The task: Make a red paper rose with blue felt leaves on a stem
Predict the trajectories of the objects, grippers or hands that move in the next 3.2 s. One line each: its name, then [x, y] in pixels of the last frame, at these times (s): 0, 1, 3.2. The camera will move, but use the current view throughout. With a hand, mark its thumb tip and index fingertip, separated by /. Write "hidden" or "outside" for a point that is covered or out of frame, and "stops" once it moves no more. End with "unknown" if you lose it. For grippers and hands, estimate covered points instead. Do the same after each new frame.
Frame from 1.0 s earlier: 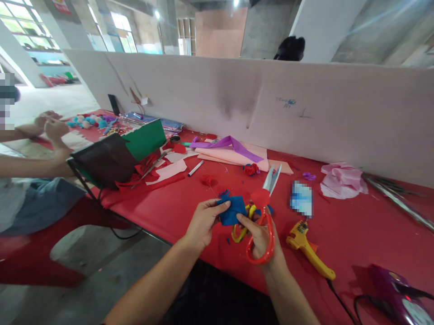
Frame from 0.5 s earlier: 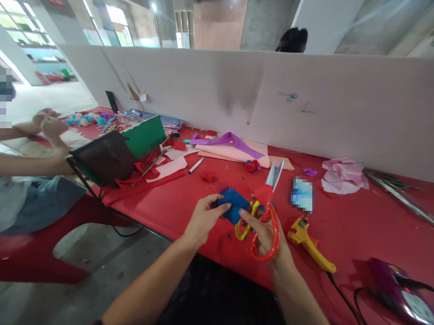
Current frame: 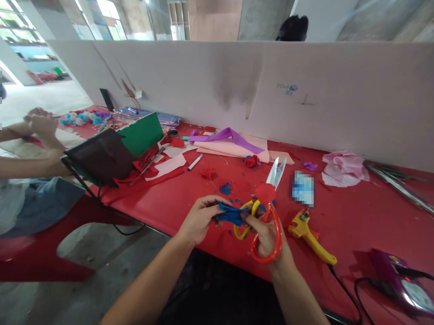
scissors with red and yellow handles: [265, 200] [265, 202] [237, 218]
blue felt leaf piece: [232, 214] [233, 214] [226, 172]
left hand: [227, 207]/[229, 205] [223, 215]/[230, 217] [231, 174]/[224, 174]
right hand: [243, 211]/[251, 201] [245, 210]/[251, 204] [224, 243]/[224, 221]

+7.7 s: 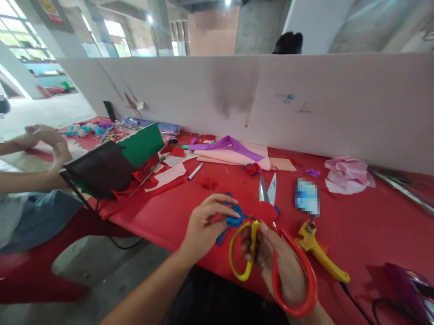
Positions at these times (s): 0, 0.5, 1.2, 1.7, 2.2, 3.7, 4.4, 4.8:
scissors with red and yellow handles: [268, 224] [272, 221] [260, 251] [260, 253] [269, 262] [251, 251] [257, 219] [262, 221]
blue felt leaf piece: [235, 216] [242, 238] [228, 216] [228, 219] [228, 227] [222, 217] [237, 220] [234, 219]
left hand: [236, 217]/[237, 215] [233, 230]/[242, 219] [233, 218]/[232, 218] [232, 220]/[230, 220] [234, 227]/[231, 223] [227, 214]/[223, 212] [240, 213]/[235, 216] [231, 209]/[231, 217]
right hand: [260, 222]/[249, 232] [247, 232]/[250, 232] [254, 272]/[255, 243] [255, 271]/[253, 248] [274, 280]/[266, 276] [251, 272]/[246, 249] [234, 231]/[246, 215] [238, 228]/[246, 224]

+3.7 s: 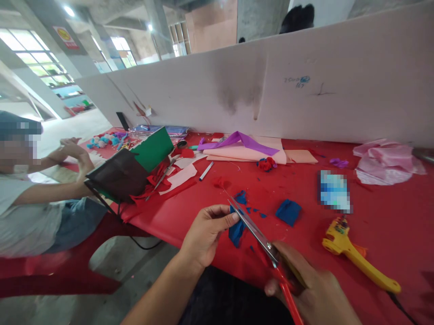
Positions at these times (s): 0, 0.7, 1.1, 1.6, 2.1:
scissors with red and yellow handles: [273, 255] [276, 220] [283, 223] [288, 225] [272, 248]
blue felt leaf piece: [237, 219] [254, 222] [250, 221] [243, 216] [233, 206]
left hand: [242, 216]/[237, 214] [257, 215]/[251, 218] [246, 211]/[247, 218] [248, 219]/[243, 223] [235, 210]/[231, 210]
right hand: [274, 278]/[267, 252] [252, 235]/[263, 215] [255, 230]/[264, 225] [262, 231]/[267, 228] [260, 268]/[271, 237]

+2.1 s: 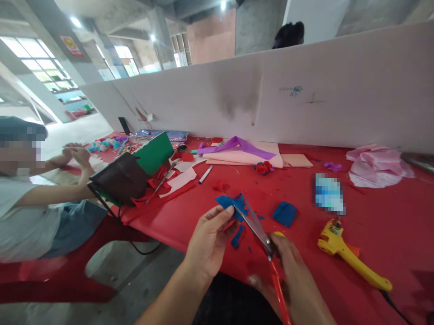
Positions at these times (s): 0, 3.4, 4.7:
blue felt leaf piece: [231, 206] [237, 218] [235, 195]
left hand: [233, 210]/[230, 210] [241, 217]/[239, 217] [233, 192]/[234, 191]

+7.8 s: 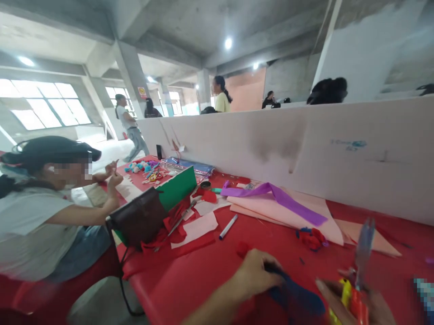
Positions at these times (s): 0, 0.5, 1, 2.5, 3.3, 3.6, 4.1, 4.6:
scissors with red and yellow handles: [346, 295] [324, 296] [327, 298] [345, 299] [316, 298] stops
blue felt leaf piece: [296, 294] [294, 299] [293, 294] [292, 273] [280, 258] [279, 258] [279, 261] [281, 262]
left hand: [287, 287]/[294, 281] [298, 305]/[295, 282] [295, 294]/[295, 282] [298, 276]/[294, 277] [285, 259]/[282, 256] [283, 259]/[280, 255] [282, 259]/[278, 260] [282, 258]/[278, 261]

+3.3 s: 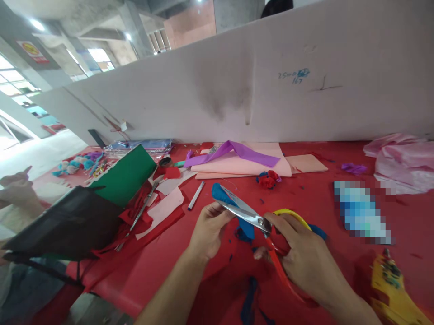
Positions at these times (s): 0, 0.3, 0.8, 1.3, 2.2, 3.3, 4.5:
scissors with red and yellow handles: [267, 228] [268, 228] [268, 227] [269, 225] [274, 219] stops
blue felt leaf piece: [234, 210] [234, 210] [234, 213] [236, 213] [244, 216] [273, 231] [268, 227]
left hand: [238, 210]/[236, 207] [237, 210]/[235, 206] [236, 210]/[234, 212] [236, 209]/[233, 213] [247, 214]/[242, 219] [219, 213]/[216, 219] [244, 216]/[238, 216]
right hand: [262, 242]/[262, 220] [264, 240]/[263, 220] [266, 237]/[265, 220] [270, 234]/[265, 219] [260, 226]/[254, 218] [287, 227]/[290, 233] [269, 224]/[268, 221]

